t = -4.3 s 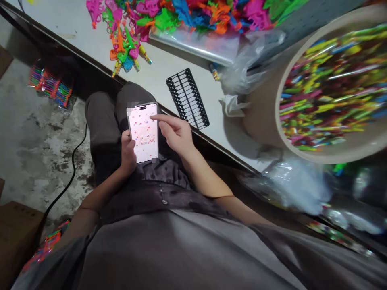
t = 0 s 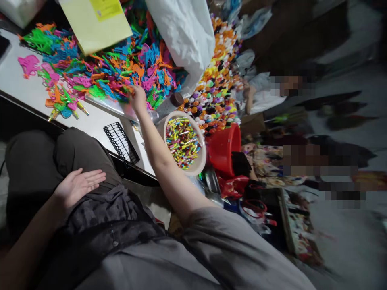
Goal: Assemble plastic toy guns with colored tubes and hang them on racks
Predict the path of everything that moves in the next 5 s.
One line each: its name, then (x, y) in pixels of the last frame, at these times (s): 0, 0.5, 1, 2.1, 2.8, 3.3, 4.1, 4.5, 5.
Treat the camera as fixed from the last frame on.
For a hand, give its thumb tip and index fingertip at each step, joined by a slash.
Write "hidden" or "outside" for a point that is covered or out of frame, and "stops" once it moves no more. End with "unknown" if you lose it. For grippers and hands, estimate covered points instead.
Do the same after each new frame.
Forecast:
orange and green toy gun: (129, 91) (109, 151) (89, 158) (86, 163) (93, 166) (103, 164) hidden hidden hidden
yellow patterned tube: hidden hidden (118, 163) (106, 160) (110, 160) (118, 162) hidden hidden hidden
blue patterned tube: (137, 126) (137, 126) (137, 126) (137, 126) (137, 126) (137, 126) (135, 125) (128, 130) (125, 132)
left hand: (85, 166)/(101, 171) (105, 168)/(102, 147) (91, 153)/(95, 157) (96, 164)/(93, 150) (96, 164)/(92, 162) (107, 163)/(102, 160) (80, 85)/(67, 57) (127, 101)/(129, 97) (129, 99)/(135, 95)
right hand: (126, 90)/(127, 87) (108, 152)/(106, 145) (123, 159)/(116, 151) (104, 166)/(104, 157) (112, 162)/(106, 158) (120, 168)/(112, 161) (136, 127)/(134, 124) (130, 136)/(128, 131) (125, 134)/(122, 133)

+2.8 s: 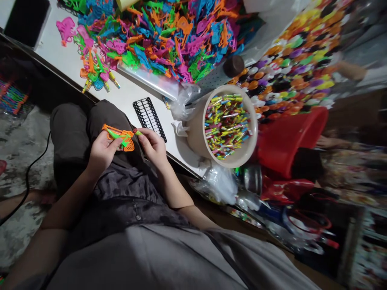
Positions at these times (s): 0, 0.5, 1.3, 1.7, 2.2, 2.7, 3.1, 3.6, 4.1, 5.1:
orange and green toy gun: (120, 139) (130, 138) hidden hidden hidden hidden hidden hidden hidden hidden
yellow patterned tube: (138, 134) (145, 138) hidden hidden hidden hidden hidden hidden hidden hidden
blue patterned tube: (166, 103) (166, 103) (166, 100) (157, 106) (154, 108) (154, 107) (153, 107) hidden hidden hidden
orange and green toy gun: hidden hidden hidden hidden hidden hidden (122, 122) (131, 122) (128, 127) (141, 117)
blue toy gun: hidden hidden hidden hidden hidden hidden (121, 137) (129, 138) (125, 142) (130, 110)
left hand: (124, 136)/(120, 135) (134, 137)/(129, 134) (111, 46)/(99, 8) (161, 68)/(165, 63) (166, 63)/(174, 57) unknown
right hand: (140, 136)/(133, 132) (147, 144)/(139, 136) (167, 102)/(165, 98) (159, 112)/(157, 107) (154, 110)/(150, 109) (154, 110)/(149, 109) (153, 108)/(151, 107) (132, 121)/(129, 115) (133, 122)/(131, 121) (143, 124)/(144, 124)

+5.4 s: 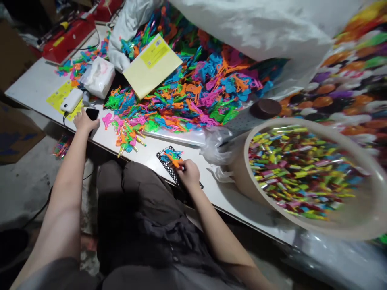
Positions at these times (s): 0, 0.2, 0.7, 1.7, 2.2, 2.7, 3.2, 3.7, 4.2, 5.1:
black smartphone: (92, 115) (91, 111) (94, 107) (89, 124) stops
blue patterned tube: hidden hidden hidden (176, 179) (172, 187) (169, 188) (170, 189) hidden hidden hidden
orange and green toy gun: (175, 161) (173, 161) (174, 158) (154, 180) (152, 186) (153, 187) (155, 188) (129, 123) hidden hidden
blue toy gun: (170, 156) (171, 153) (173, 150) (182, 152) (182, 152) (182, 152) (182, 152) (182, 152) (184, 147) (175, 193)
left hand: (99, 121)/(83, 108) (101, 117)/(83, 101) (103, 111)/(85, 97) (162, 182)/(158, 172) (159, 189)/(156, 180) (161, 190)/(156, 182) (164, 194)/(158, 183) (134, 128)/(130, 126) (184, 156)/(180, 139) (169, 193)/(165, 189)
right hand: (179, 167)/(179, 166) (178, 166)/(177, 165) (179, 164)/(178, 163) (172, 181)/(172, 177) (168, 192)/(168, 182) (166, 192)/(165, 185) (165, 192)/(165, 187) (274, 179)/(277, 172) (260, 195)/(252, 189) (294, 174)/(258, 168)

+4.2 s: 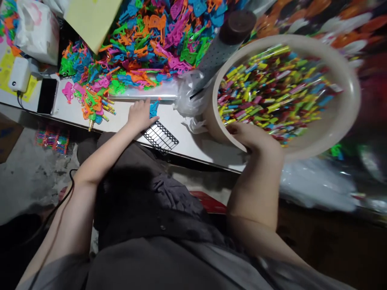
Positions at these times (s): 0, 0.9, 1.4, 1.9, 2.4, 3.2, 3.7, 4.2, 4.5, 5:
blue toy gun: (153, 109) (140, 155) (144, 170) (142, 167) (132, 162) (134, 171) (128, 168) (131, 173) (125, 163) (119, 166)
yellow tube with red tip: hidden hidden hidden (150, 156) (155, 155) (152, 168) (148, 169) (143, 170) (144, 157) (134, 166)
left hand: (154, 118)/(148, 100) (135, 157)/(130, 154) (151, 182)/(150, 172) (148, 172)/(146, 167) (142, 165)/(140, 159) (144, 172)/(137, 168) (136, 172)/(130, 165) (136, 170)/(132, 165) (128, 163)/(128, 155) (121, 169)/(123, 162)
right hand: (228, 139)/(222, 135) (247, 107)/(219, 111) (142, 176)/(147, 174) (145, 162)/(144, 161) (156, 157)/(154, 153) (143, 170)/(143, 167) unknown

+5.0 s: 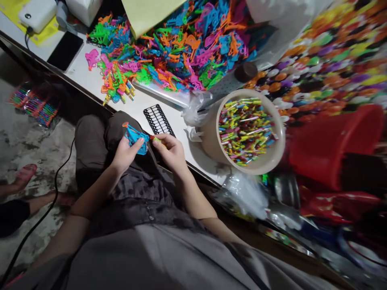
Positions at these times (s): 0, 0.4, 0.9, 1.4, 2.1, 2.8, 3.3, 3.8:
blue toy gun: (137, 139) (139, 139) (113, 76) (126, 67) stops
blue toy gun: hidden hidden hidden hidden (178, 65) (152, 134) (153, 137) (157, 138)
green toy gun: hidden hidden hidden hidden (165, 76) (156, 153) (157, 158) (160, 158)
pink patterned tube: hidden hidden hidden hidden hidden (217, 130) (183, 143) (175, 144)
yellow tube with red tip: hidden hidden hidden hidden hidden (206, 135) (187, 147) hidden
left hand: (146, 138)/(141, 137) (149, 139)/(143, 137) (125, 69)/(114, 62) (156, 81)/(155, 57) (166, 82)/(167, 76) (159, 141)/(152, 138) (163, 146)/(155, 141) (167, 146)/(159, 142)
right hand: (153, 141)/(151, 139) (150, 146)/(151, 148) (222, 138)/(225, 139) unknown

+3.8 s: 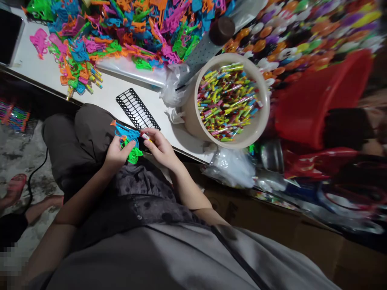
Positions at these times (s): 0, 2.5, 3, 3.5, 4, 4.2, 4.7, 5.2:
blue toy gun: (126, 133) (107, 131) (96, 132) (101, 139) (103, 138) (99, 135) (99, 134) (105, 136)
green toy gun: (134, 154) (124, 143) (112, 140) (118, 150) (118, 148) (116, 148) (115, 146) (121, 149)
pink patterned tube: (146, 136) (126, 120) (119, 125) (123, 139) (123, 139) (120, 136) (120, 133) (124, 135)
left hand: (137, 140)/(131, 135) (121, 138)/(113, 128) (118, 140)/(102, 132) (117, 150)/(105, 136) (121, 148)/(107, 133) (120, 149)/(104, 130) (119, 146)/(104, 130) (121, 145)/(111, 137)
right hand: (145, 141)/(138, 131) (129, 145)/(127, 138) (120, 141)/(124, 138) (134, 146)/(133, 141) (132, 152)/(135, 143) (129, 149)/(132, 142) stops

